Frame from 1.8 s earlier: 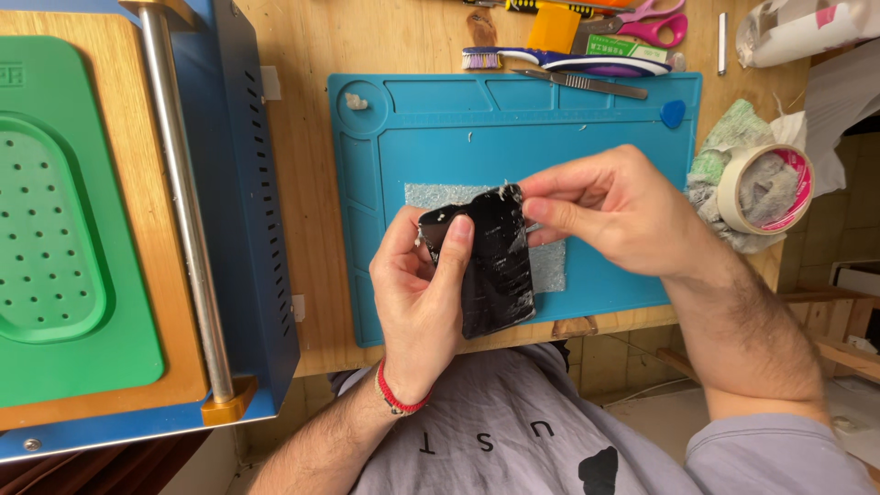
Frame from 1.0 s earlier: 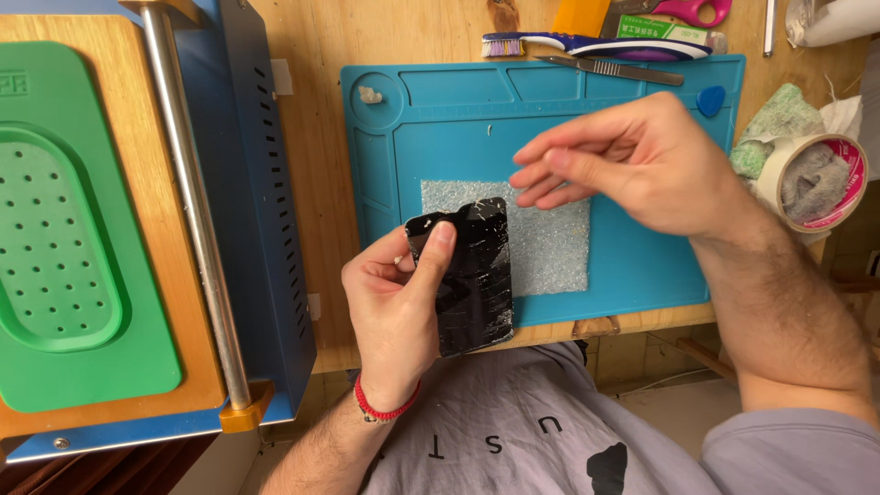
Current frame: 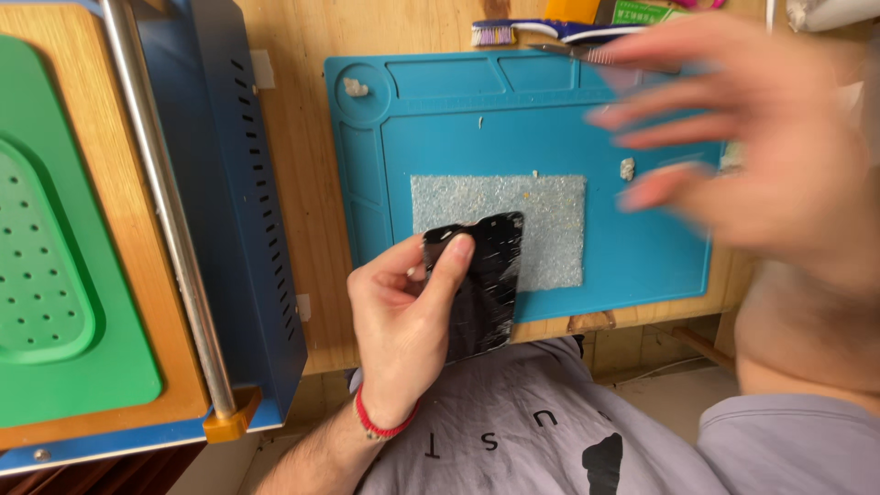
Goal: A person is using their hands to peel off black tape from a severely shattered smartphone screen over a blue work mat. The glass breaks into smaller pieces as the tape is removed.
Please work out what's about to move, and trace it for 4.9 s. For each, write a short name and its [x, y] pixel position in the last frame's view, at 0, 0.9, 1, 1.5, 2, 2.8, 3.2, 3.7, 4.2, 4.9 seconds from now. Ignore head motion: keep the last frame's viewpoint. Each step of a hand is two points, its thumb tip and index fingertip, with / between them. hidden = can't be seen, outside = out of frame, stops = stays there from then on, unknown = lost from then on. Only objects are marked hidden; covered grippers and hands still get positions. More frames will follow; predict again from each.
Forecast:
black smartphone screen panel: [476, 286] [516, 221] [516, 221] [516, 221] [516, 221] [516, 221] [481, 234] stops
left hand: [467, 245]/[410, 303] [542, 189]/[553, 184] [588, 198]/[611, 179] [598, 199]/[621, 207] [603, 184]/[620, 179] [487, 203]/[450, 147] [530, 254]/[451, 191] [524, 250]/[447, 192] [519, 244]/[460, 189] [520, 246]/[491, 193]
right hand: [605, 200]/[588, 120] outside/[679, 81] outside/[680, 105] outside/[628, 151] [877, 201]/[620, 142] [607, 172]/[615, 136] [520, 194]/[530, 189] [537, 179]/[526, 183] [527, 190]/[532, 185] [619, 79]/[615, 88]

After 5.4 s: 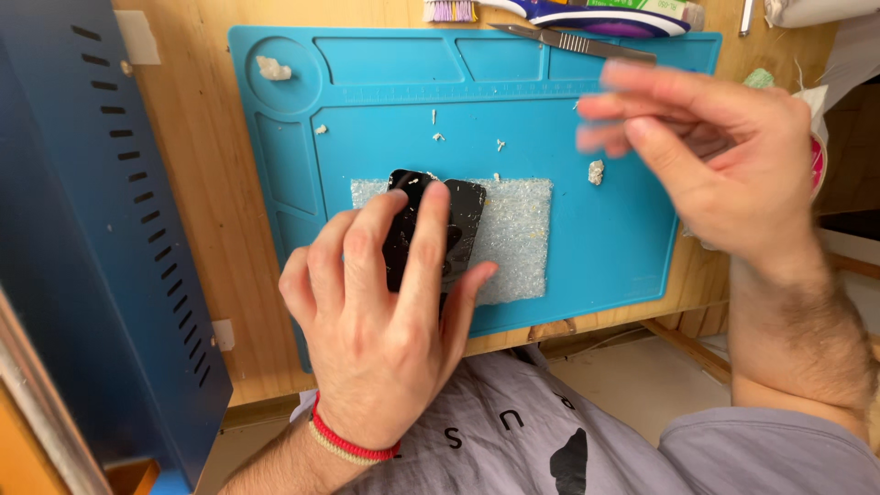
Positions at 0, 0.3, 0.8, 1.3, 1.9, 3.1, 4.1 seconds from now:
black smartphone screen panel: [430, 243] [439, 242] [438, 261] [427, 272] [423, 271] [430, 274] [431, 272]
left hand: [490, 268]/[436, 194] [503, 269]/[402, 157] [485, 262]/[406, 199] [458, 241]/[445, 228] [454, 240]/[441, 234] [458, 242]/[453, 235] [460, 241]/[443, 249]
right hand: [635, 116]/[613, 87] [538, 187]/[511, 156] [482, 230]/[490, 214] [509, 220]/[488, 181] [571, 217]/[509, 118] [495, 212]/[485, 204] [496, 218]/[484, 211]

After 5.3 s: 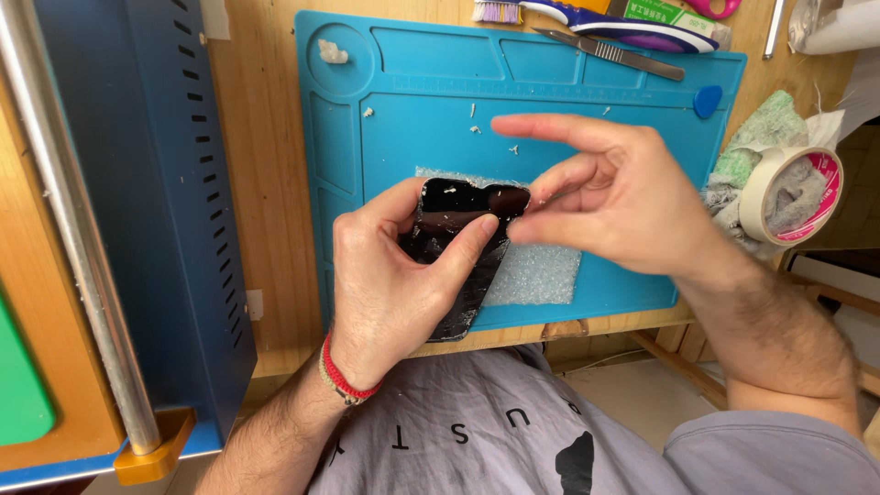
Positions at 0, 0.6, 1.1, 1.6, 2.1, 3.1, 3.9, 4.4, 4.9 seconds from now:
black smartphone screen panel: [461, 256] [454, 260] [457, 262] [454, 265] [461, 265] [474, 252] [493, 265] [499, 254] [497, 257]
left hand: [487, 224]/[479, 223] [484, 224]/[470, 223] [489, 226]/[478, 224] [488, 232]/[452, 256] [492, 234]/[469, 246] [459, 214]/[447, 197] [440, 224]/[436, 215] [456, 238]/[454, 222] [467, 254]/[438, 293]
right hand: [520, 246]/[502, 134] [525, 216]/[525, 132] [498, 208]/[501, 153] [601, 124]/[597, 97] [513, 205]/[524, 208] [519, 194]/[493, 194] [487, 237]/[472, 223] [499, 232]/[486, 217] [494, 203]/[477, 207]

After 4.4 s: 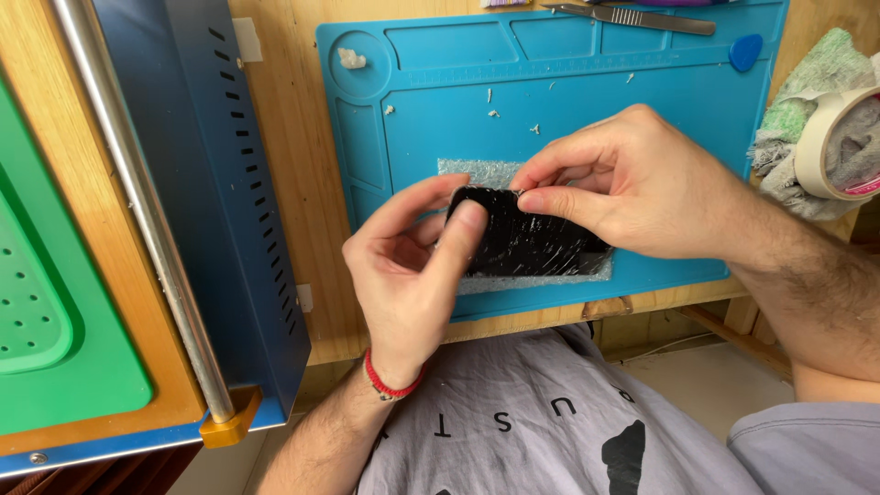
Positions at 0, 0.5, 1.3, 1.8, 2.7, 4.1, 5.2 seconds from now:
black smartphone screen panel: [525, 235] [523, 237] [518, 241] [529, 256] [535, 264] [583, 264] [583, 258]
left hand: [481, 222]/[478, 207] [494, 237]/[468, 276] [489, 246]/[491, 252] [494, 253]/[499, 251] [504, 262]/[507, 258] [562, 206]/[548, 203] [494, 203]/[498, 219]
right hand: [525, 214]/[511, 201] [515, 185]/[499, 190] [514, 222]/[507, 216] [520, 239]/[516, 232] [529, 246]/[518, 235] [584, 255]/[580, 214] [584, 253]/[583, 226]

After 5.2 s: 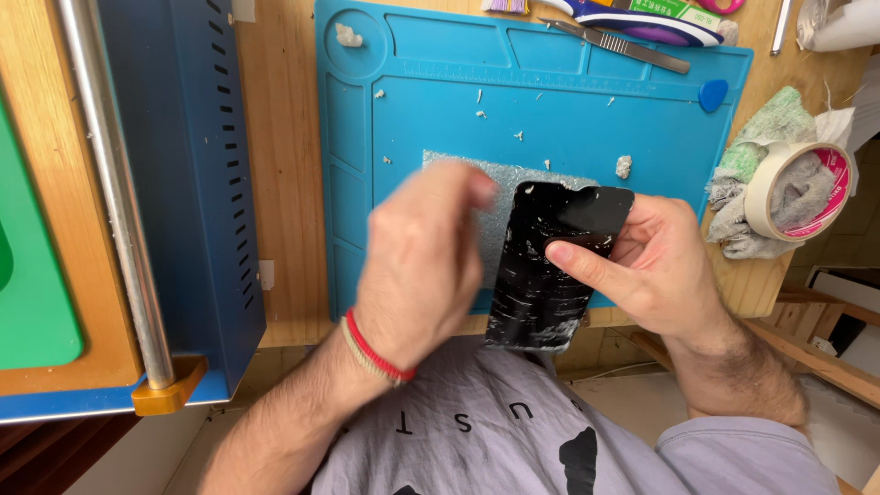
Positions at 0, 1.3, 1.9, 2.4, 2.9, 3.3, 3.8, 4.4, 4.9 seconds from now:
black smartphone screen panel: [553, 265] [542, 249] [540, 258] [559, 242] [602, 196] [617, 176] [617, 179] [578, 188] [537, 251]
left hand: [478, 196]/[478, 214] [538, 238]/[492, 246] [527, 244]/[486, 248] [530, 240]/[499, 251] [527, 257]/[543, 209] [531, 242]/[516, 264] [537, 238]/[516, 250] [533, 277]/[445, 171] [539, 221]/[514, 256]
right hand: [554, 261]/[556, 235] [547, 244]/[547, 203] [545, 248]/[550, 230] [563, 226]/[570, 212] [613, 176]/[619, 157] [622, 152]/[630, 129] [623, 163]/[638, 149] [633, 236]/[648, 171] [595, 219]/[598, 168]

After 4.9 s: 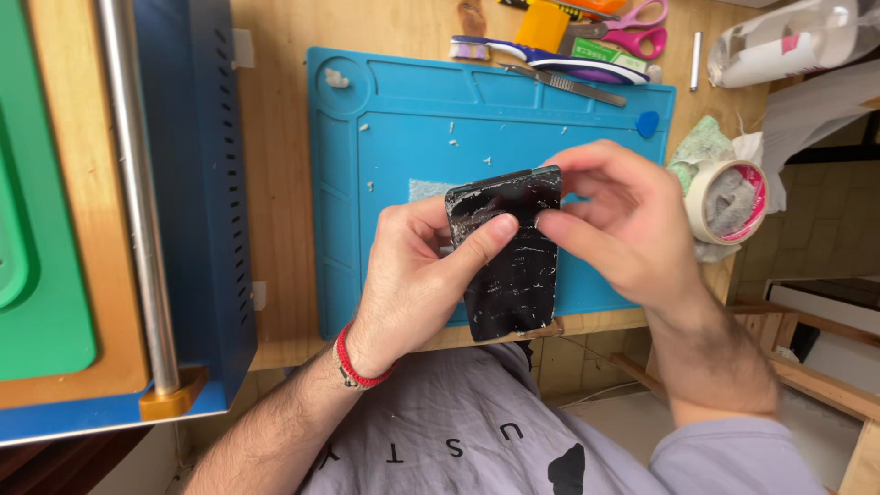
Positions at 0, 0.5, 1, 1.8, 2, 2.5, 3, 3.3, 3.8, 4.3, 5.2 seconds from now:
black smartphone screen panel: [509, 254] [491, 285] [481, 310] [474, 316] [474, 317] [500, 272] [508, 277] [508, 265] [512, 274] [501, 305] [493, 276]
left hand: [508, 226]/[489, 258] [532, 247]/[504, 259] [507, 265]/[451, 298] [503, 274]/[464, 311] [504, 270]/[457, 304] [502, 264]/[506, 272] [474, 250]/[498, 264] [482, 261]/[492, 244] [476, 259]/[479, 256] [472, 265]/[476, 269] [460, 253]/[460, 254]
right hand: [555, 224]/[554, 182] [499, 223]/[502, 210] [503, 237]/[498, 243] [500, 251]/[487, 244] [497, 241]/[480, 243] [491, 274]/[478, 246] [479, 251]/[480, 231] [489, 257]/[487, 240] [500, 253]/[492, 235] [513, 258]/[489, 244] [594, 197]/[572, 180]

